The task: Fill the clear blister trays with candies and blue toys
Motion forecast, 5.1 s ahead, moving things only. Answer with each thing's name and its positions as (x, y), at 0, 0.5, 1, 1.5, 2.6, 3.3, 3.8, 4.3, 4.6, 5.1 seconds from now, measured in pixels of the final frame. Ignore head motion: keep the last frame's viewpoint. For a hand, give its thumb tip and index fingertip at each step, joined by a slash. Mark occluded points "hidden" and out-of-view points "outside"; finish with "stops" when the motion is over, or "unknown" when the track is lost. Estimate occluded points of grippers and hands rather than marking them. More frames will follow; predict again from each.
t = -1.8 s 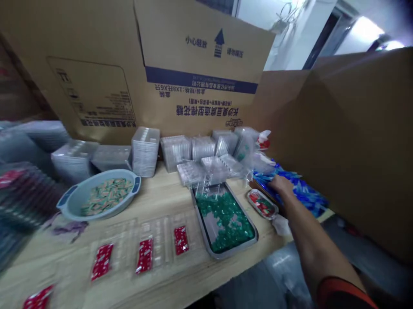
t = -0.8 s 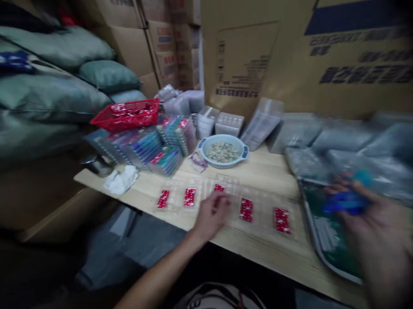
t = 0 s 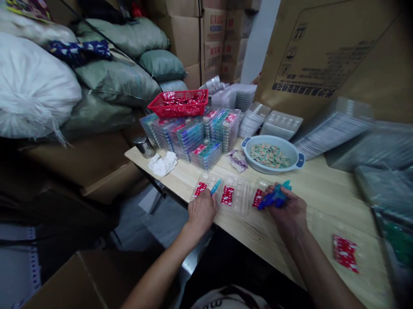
blue and teal pen-shaped toy: hidden hidden (261, 188) (242, 195) (241, 191) stops
blue and teal pen-shaped toy: hidden hidden hidden hidden (288, 194) (281, 201) stops
blue and teal pen-shaped toy: (276, 197) (260, 206) (274, 217) (292, 220) (365, 251) (384, 273) (405, 246) (383, 245) stops
left hand: (215, 197)/(211, 198) (233, 190)/(231, 192) (258, 163)/(256, 170) (250, 181)/(246, 177) (308, 210)/(295, 205) (344, 211)/(334, 205) (342, 260)/(336, 229) (338, 267)/(335, 226) (303, 235)/(290, 202) (263, 216)/(259, 195)
right hand: (277, 188)/(278, 185) (261, 195)/(258, 190) (269, 199)/(262, 194) (287, 206)/(282, 199) (364, 238)/(356, 228) (370, 268)/(350, 242) (404, 256)/(394, 231) outside (348, 267)/(372, 247) (341, 257)/(362, 238)

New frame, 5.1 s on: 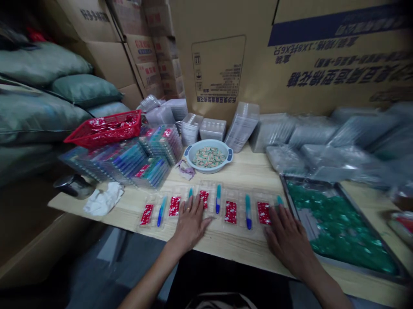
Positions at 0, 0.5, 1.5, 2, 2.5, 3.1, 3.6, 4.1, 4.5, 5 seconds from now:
left hand: (211, 218)/(206, 200) (208, 224)/(210, 207) (198, 226)/(202, 214) (197, 229)/(201, 218) (203, 157)/(203, 152) (218, 167)/(218, 161) (216, 148)/(218, 152) (216, 153)/(215, 153) (214, 153)/(213, 153) (217, 153)/(215, 152)
right hand: (269, 228)/(274, 208) (270, 223)/(271, 201) (338, 219)/(346, 209) unknown

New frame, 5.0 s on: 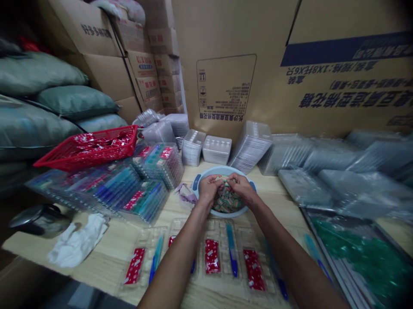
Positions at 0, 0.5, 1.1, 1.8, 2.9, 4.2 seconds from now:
small green and white wrapped candy: (225, 179) (222, 180) (223, 181) (226, 181) (223, 180) (214, 225)
left hand: (227, 179)/(223, 177) (224, 178)/(222, 177) (224, 180)/(222, 176) (231, 183)/(227, 179) (224, 178)/(221, 175) (211, 227)/(216, 224)
right hand: (226, 180)/(226, 182) (225, 180)/(225, 182) (225, 180)/(226, 184) (227, 186)/(222, 169) (228, 180)/(227, 181) (233, 183)/(228, 180)

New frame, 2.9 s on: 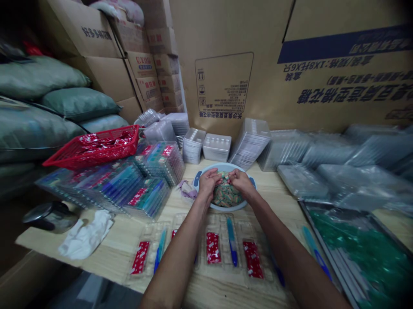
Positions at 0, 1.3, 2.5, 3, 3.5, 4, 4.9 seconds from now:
small green and white wrapped candy: (223, 177) (215, 221) (211, 221) stops
left hand: (224, 174)/(220, 171) (211, 221)/(216, 219) (220, 192)/(223, 186) (222, 175)/(221, 175) (225, 174)/(222, 175) (224, 178)/(223, 179) (224, 178)/(222, 173)
right hand: (228, 176)/(227, 177) (232, 179)/(228, 176) (228, 188)/(225, 181) (227, 186)/(225, 179) (224, 178)/(223, 179) (227, 174)/(226, 177) (227, 174)/(226, 176)

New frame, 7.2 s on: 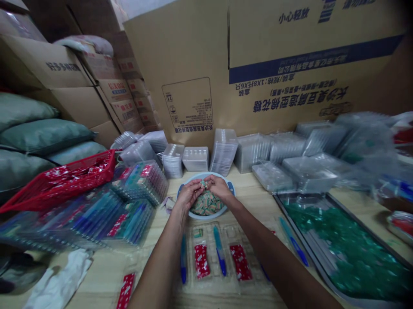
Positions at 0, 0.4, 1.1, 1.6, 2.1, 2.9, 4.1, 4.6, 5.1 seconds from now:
small green and white wrapped candy: (204, 184) (203, 184) (204, 185) (220, 215) (235, 231) (232, 229) hidden (231, 233) (231, 233)
left hand: (201, 185)/(200, 181) (204, 186)/(201, 183) (204, 186)/(203, 182) (218, 215)/(217, 207) (228, 233)/(237, 231) (224, 229)/(230, 229) (249, 240)/(250, 237) (207, 207)/(205, 198) (204, 188)/(204, 191)
right hand: (210, 186)/(203, 181) (209, 187)/(201, 180) (206, 182)/(206, 187) (238, 190)/(231, 190) (250, 240)/(239, 233) (248, 241)/(239, 240) (281, 213)/(283, 224) (231, 198)/(226, 199) (208, 195)/(210, 191)

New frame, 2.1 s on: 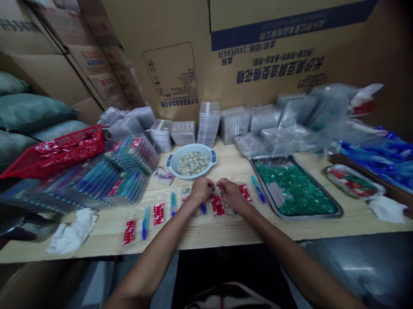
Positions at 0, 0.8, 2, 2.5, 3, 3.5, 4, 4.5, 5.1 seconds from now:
left hand: (208, 189)/(215, 188) (205, 186)/(210, 186) (221, 188)/(223, 187) (192, 171)/(191, 166) (189, 157)/(190, 159) (193, 156)/(191, 159) (189, 156)/(190, 156) (193, 156)/(191, 154) (187, 155)/(186, 153)
right hand: (225, 192)/(216, 188) (224, 193)/(216, 193) (247, 168)/(248, 177) (211, 162)/(207, 163) (194, 164)/(196, 160) (194, 157)/(192, 155) (193, 155)/(192, 157) (197, 158)/(192, 156) (196, 169)/(197, 161)

